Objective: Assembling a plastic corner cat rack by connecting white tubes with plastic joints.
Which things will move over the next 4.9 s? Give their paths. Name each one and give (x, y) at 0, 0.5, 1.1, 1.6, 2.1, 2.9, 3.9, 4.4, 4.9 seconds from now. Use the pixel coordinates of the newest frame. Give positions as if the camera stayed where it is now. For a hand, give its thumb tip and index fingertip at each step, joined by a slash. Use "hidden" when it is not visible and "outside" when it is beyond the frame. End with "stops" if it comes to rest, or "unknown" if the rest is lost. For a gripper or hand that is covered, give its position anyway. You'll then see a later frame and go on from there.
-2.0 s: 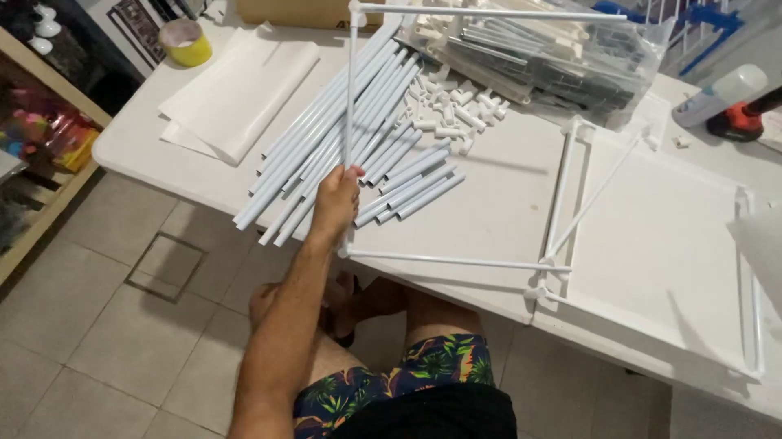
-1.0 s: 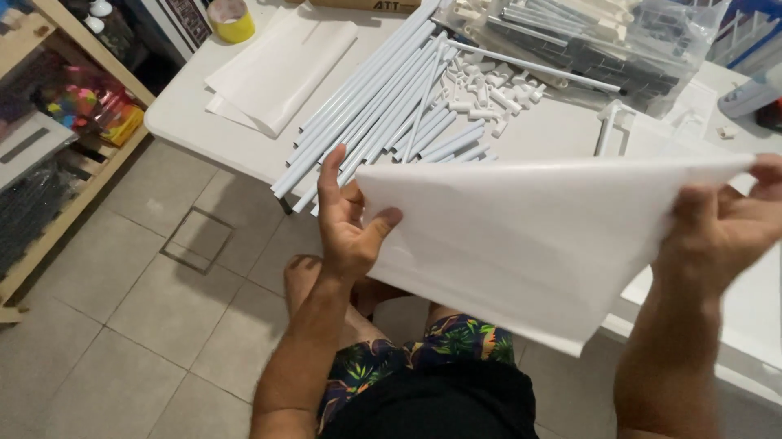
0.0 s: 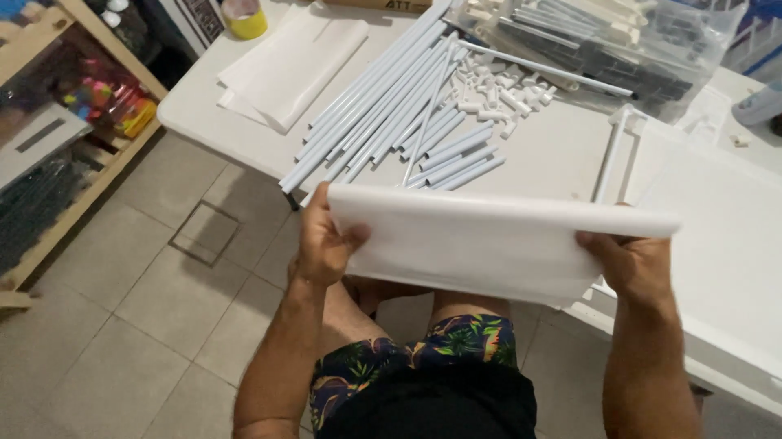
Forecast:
white fabric sheet: (489, 244) (361, 85) (272, 25) (265, 69) stops
long white tube: (428, 116) (428, 116) (428, 116) (428, 116) (428, 116) (438, 115) (117, 108) (237, 175) (292, 266)
thin white rod: (514, 231) (514, 231) (514, 231) (514, 231) (514, 231) (532, 224) (530, 202) (413, 137) (413, 137)
thin white rod: (545, 69) (545, 69) (545, 69) (545, 69) (545, 69) (556, 63) hidden hidden (457, 195)
white plastic joint: (404, 196) (404, 196) (404, 196) (404, 196) (404, 196) (410, 191) (211, 263) (269, 330) (286, 399)
white plastic joint: (455, 40) (455, 40) (455, 40) (455, 40) (455, 40) (468, 40) (333, 28) (220, 18) (307, 162)
left hand: (368, 228)/(351, 198) (265, 132)/(258, 123) (243, 90)/(259, 56) (485, 262)/(495, 266) (554, 303)/(594, 342) (411, 185)/(409, 173) (183, 234)/(189, 221) (254, 302)/(263, 287) (299, 275)/(306, 248)
right hand: (584, 230)/(591, 221) (530, 245)/(542, 227) (490, 263)/(497, 256) (492, 265)/(497, 259) (497, 269)/(503, 266) (513, 218)/(514, 224) (519, 200)/(518, 204) (477, 101)/(492, 71) (485, 206)/(490, 223)

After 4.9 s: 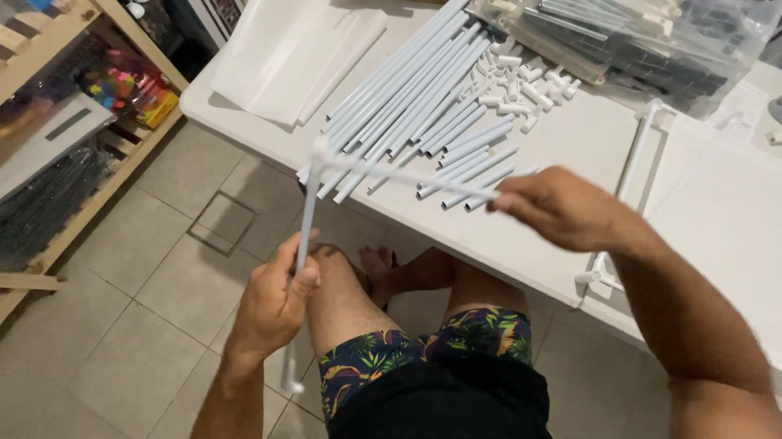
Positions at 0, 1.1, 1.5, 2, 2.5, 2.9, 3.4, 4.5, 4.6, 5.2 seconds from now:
long white tube: (303, 256) (216, 370) (265, 381) (294, 286) (204, 316) (305, 284) (414, 262) (316, 277) (317, 284) (274, 360)
thin white rod: (470, 190) (459, 191) (476, 114) stops
white plastic joint: (293, 387) (218, 418) (192, 429) (165, 282) (95, 384) (188, 223) (399, 153) (467, 275) (465, 289) (553, 111)
white plastic joint: (320, 152) (224, 273) (366, 287) (425, 301) (483, 290) (538, 121) (563, 114) stops
left hand: (309, 265)/(317, 239) (211, 276)/(225, 268) (367, 303)/(361, 268) (412, 303)/(406, 293) (303, 265)/(301, 277) (402, 345)/(402, 343) (419, 270)/(404, 250) (415, 274)/(407, 275) (412, 281)/(399, 283) (327, 316)/(337, 320)
right hand: (499, 202)/(504, 219) (462, 187)/(457, 184) (392, 284)/(373, 249) (407, 312)/(420, 310) (474, 294)/(485, 285) (482, 195)/(501, 155) (399, 279)/(402, 283) (438, 284)/(429, 272) (438, 289)/(429, 276) (540, 164)/(554, 111)

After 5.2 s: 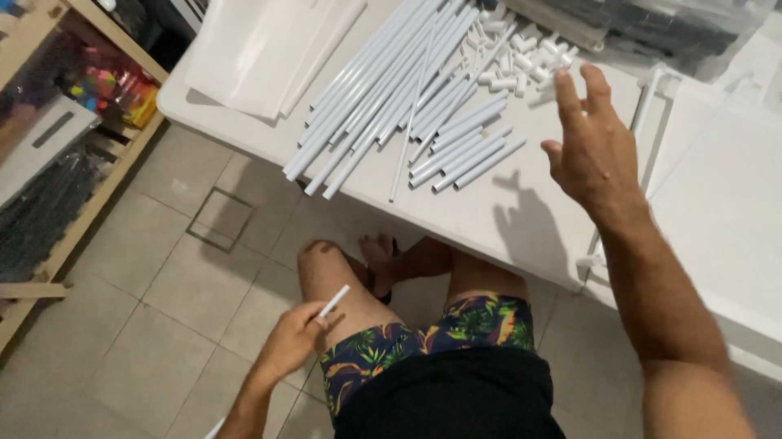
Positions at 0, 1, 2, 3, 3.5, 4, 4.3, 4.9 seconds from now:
long white tube: (275, 363) (411, 83) (393, 101) stops
long white tube: (684, 156) (684, 156) (687, 128) (421, 243) (421, 260) (725, 45) (564, 73) (470, 135)
white plastic joint: (628, 244) (628, 244) (608, 237) (578, 240) (580, 189) (636, 162) (555, 208) (532, 292)
white plastic joint: (745, 85) (745, 85) hidden (269, 249) (261, 337) (210, 317) (373, 252) (523, 33)
left hand: (325, 317)/(337, 320) (370, 157)/(376, 126) (413, 230)/(415, 210) (287, 253)/(283, 249) (278, 308)/(266, 332) (190, 299)/(203, 311) (361, 237)/(368, 233) (457, 161)/(478, 155)
right hand: (537, 151)/(551, 93) (540, 252)/(548, 234) (629, 221)/(646, 213) (558, 247)/(576, 239) (565, 189)/(587, 211) (638, 140)/(648, 142) (553, 180)/(555, 185) (523, 263)/(519, 271)

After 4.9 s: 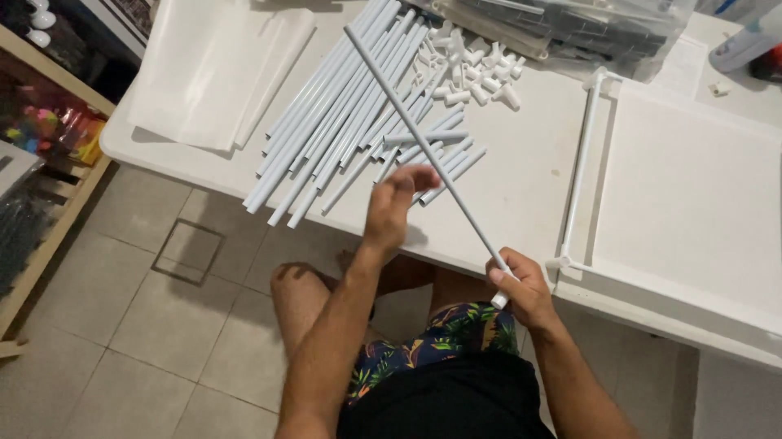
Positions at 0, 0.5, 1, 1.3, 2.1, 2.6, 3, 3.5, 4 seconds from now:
long white tube: (423, 146) (245, 198) (197, 221) (184, 252) (195, 205) (203, 196) (167, 236) (371, 133) (400, 104)
white plastic joint: (501, 296) (424, 315) (392, 315) (404, 337) (407, 317) (417, 322) (443, 293) (469, 98) hidden
left hand: (410, 177)/(431, 168) (320, 258)/(338, 256) (286, 265)/(310, 265) (268, 280)/(284, 287) (270, 247)/(292, 249) (273, 237)/(296, 239) (175, 255)/(206, 235) (344, 221)/(345, 187) (373, 170)/(380, 143)
right hand: (489, 268)/(487, 276) (401, 296)/(411, 316) (375, 309)/(384, 315) (384, 312)/(389, 336) (395, 298)/(401, 312) (397, 303)/(402, 317) (426, 295)/(434, 297) (444, 207)/(475, 163) (520, 257)/(534, 240)

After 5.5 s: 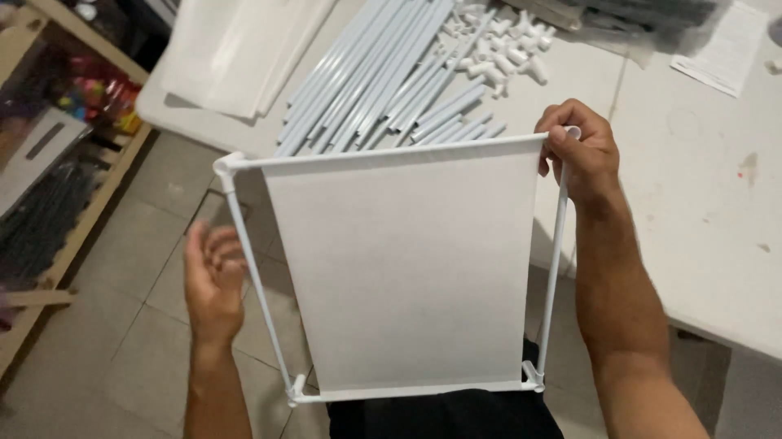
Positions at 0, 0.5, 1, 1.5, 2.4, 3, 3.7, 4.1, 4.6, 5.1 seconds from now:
white fabric sheet: (409, 271) (358, 299) (294, 290) (338, 287) (150, 314) (92, 332) (54, 393) (97, 398) (288, 342) (350, 322)
white tube with two end joints: (555, 268) (520, 264) (550, 265) (508, 258) (200, 221) (144, 172) (360, 73) (572, 46) (568, 66) (598, 156)
U-shaped white tube frame: (259, 293) (204, 361) (119, 368) (203, 337) (68, 430) outside outside outside (111, 379) (105, 337)
left hand: (237, 266)/(208, 223) (175, 203)/(194, 238) (58, 257)/(72, 298) (116, 250)/(127, 271) (279, 349)/(262, 308) (244, 314)/(239, 316) (193, 299)/(198, 314) outside (69, 294)/(91, 261) (290, 286)/(290, 249)
right hand: (553, 131)/(549, 140) (475, 168)/(503, 168) (599, 145)/(623, 163) (495, 190)/(499, 120) (291, 295)/(292, 293) (222, 285)/(195, 240) (367, 177)/(357, 164) (502, 187)/(522, 183) (540, 201)/(540, 206) (535, 242)/(542, 202)

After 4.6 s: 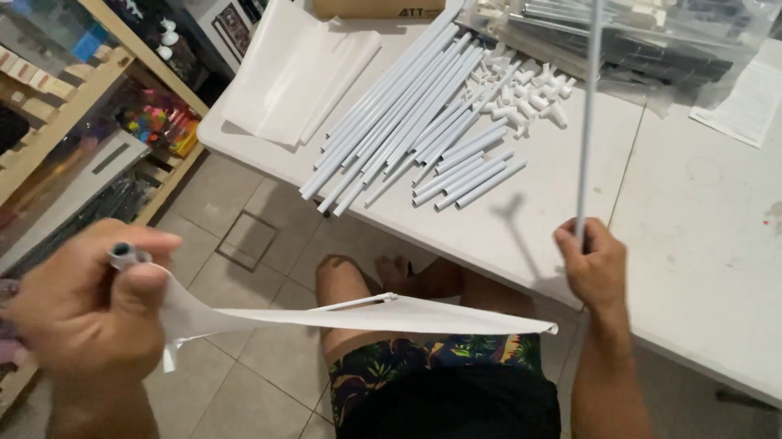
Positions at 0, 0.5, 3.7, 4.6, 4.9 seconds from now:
white fabric sheet: (330, 320) (393, 303) (671, 203) (515, 228) (473, 223)
white tube with two end joints: (589, 110) (572, 143) stops
U-shaped white tube frame: (171, 348) (184, 281) (422, 119) stops
left hand: (157, 264)/(171, 244) (335, 273)/(335, 245) (550, 201)/(556, 203) (353, 218)/(403, 188) (371, 203)/(345, 143)
right hand: (562, 234)/(562, 238) (555, 269)/(563, 233) outside (655, 243)/(631, 178) (569, 216)/(577, 195)

